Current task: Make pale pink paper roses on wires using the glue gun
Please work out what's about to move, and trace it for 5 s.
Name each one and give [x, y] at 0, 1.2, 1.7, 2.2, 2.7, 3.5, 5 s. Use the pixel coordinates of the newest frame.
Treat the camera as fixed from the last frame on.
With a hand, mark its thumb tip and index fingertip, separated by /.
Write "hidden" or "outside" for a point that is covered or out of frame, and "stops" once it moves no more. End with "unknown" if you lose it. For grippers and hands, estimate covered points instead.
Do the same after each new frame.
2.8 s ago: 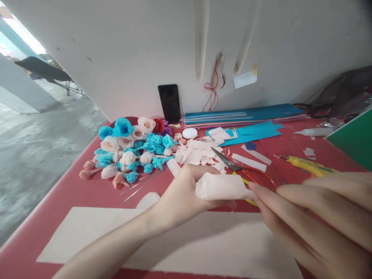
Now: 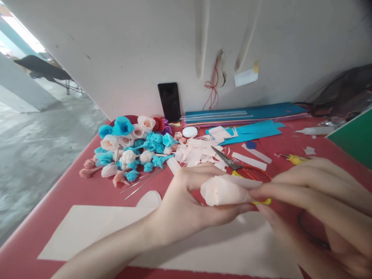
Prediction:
pale pink paper rose on wire: [224, 191] [223, 182] [222, 179] [219, 181] [226, 199] [213, 180] [224, 195]
left hand: [253, 213]/[259, 192] [253, 209]/[258, 205] [252, 200]/[255, 199] [253, 203]/[258, 199] [270, 236]/[276, 224] [246, 206]/[248, 203] [255, 220]/[258, 202]

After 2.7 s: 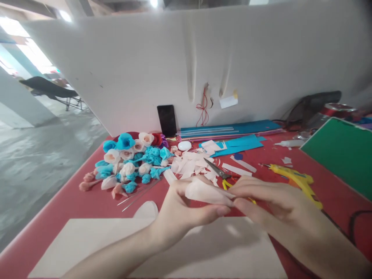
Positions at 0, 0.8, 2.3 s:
pale pink paper rose on wire: [207, 192] [198, 179] [209, 193]
left hand: [234, 213]/[236, 204] [219, 195]/[220, 192] [228, 208]/[230, 195]
right hand: [235, 200]/[230, 216] [243, 158]/[237, 156] [228, 195]/[221, 205]

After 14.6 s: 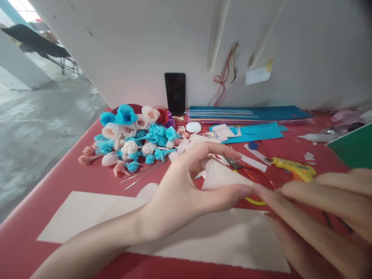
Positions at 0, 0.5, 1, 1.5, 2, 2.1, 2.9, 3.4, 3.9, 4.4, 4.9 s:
pale pink paper rose on wire: [226, 177] [233, 180] [235, 183] [235, 176] [238, 170] [242, 164] [236, 149] [256, 158] [254, 161] [255, 161] [243, 147]
left hand: [255, 188]/[242, 160] [263, 198]/[247, 177] [257, 206]/[254, 173] [261, 195]/[243, 160] [261, 198]/[238, 165] [259, 192]/[238, 159] [243, 165]/[252, 180] [249, 176]/[263, 189] [251, 181]/[273, 179] [252, 180]/[274, 187] [240, 167]/[251, 163]
right hand: [272, 210]/[256, 197] [271, 209]/[266, 185] [274, 215]/[252, 199] [267, 204]/[258, 191] [248, 194]/[250, 217] [251, 185]/[250, 209] [255, 171]/[245, 163] [244, 172]/[241, 173] [247, 175]/[240, 176] [251, 167]/[244, 175] [241, 173]/[233, 168]

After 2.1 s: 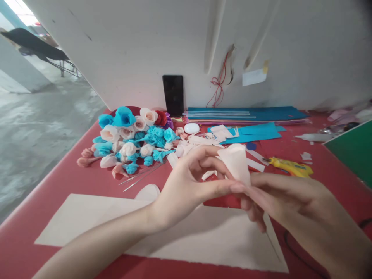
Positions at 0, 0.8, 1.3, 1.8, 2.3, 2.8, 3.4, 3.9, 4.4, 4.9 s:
pale pink paper rose on wire: [237, 164] [231, 150] [250, 159] [248, 162] [249, 162] [238, 148] [260, 142] [279, 136] [271, 140] [268, 144]
pale pink paper petal: [148, 192] [148, 192] [148, 192] [148, 192] [148, 192] [148, 192] [148, 192] [148, 192] [168, 212] [169, 211]
left hand: [252, 192]/[232, 160] [237, 165]/[245, 180] [243, 176]/[256, 189] [245, 181]/[265, 179] [246, 181]/[266, 187] [235, 167]/[245, 164] [218, 151]/[228, 154] [175, 195]/[187, 192] [171, 205]/[181, 200] [172, 197]/[180, 201]
right hand: [245, 185]/[244, 209] [249, 172]/[240, 163] [239, 173]/[237, 173] [241, 175]/[236, 176] [246, 168]/[239, 175] [236, 174]/[229, 169] [248, 167]/[245, 175] [272, 166]/[263, 168] [275, 166]/[260, 167] [262, 174]/[258, 175]

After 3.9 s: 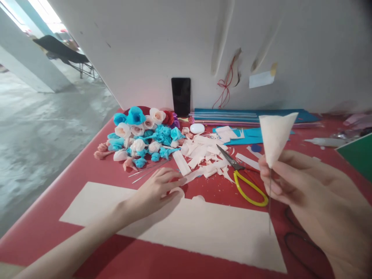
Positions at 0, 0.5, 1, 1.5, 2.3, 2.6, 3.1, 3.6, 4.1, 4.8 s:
pale pink paper rose on wire: [275, 136] [269, 140] [265, 144] [266, 168] [262, 174] [260, 175] [258, 163] [246, 158] [246, 157] [243, 157]
pale pink paper petal: [176, 194] [176, 196] [178, 195] [212, 171] [246, 147] [241, 143] [235, 149] [238, 138] [236, 141] [232, 146]
left hand: [179, 189]/[190, 187] [174, 198]/[184, 194] [176, 191]/[183, 195] [202, 156]/[212, 157] [242, 153]/[264, 168] [235, 151]/[252, 174] [240, 159]/[271, 160] [235, 155]/[262, 167] [236, 159]/[266, 165] [248, 164]/[252, 171]
right hand: [266, 163]/[260, 165] [270, 164]/[259, 165] [258, 170]/[256, 172] [243, 185]/[249, 180] [248, 174]/[257, 171] [243, 178]/[252, 170] [238, 181]/[244, 166] [237, 179]/[242, 169] [237, 177]/[242, 164] [243, 179]/[246, 175]

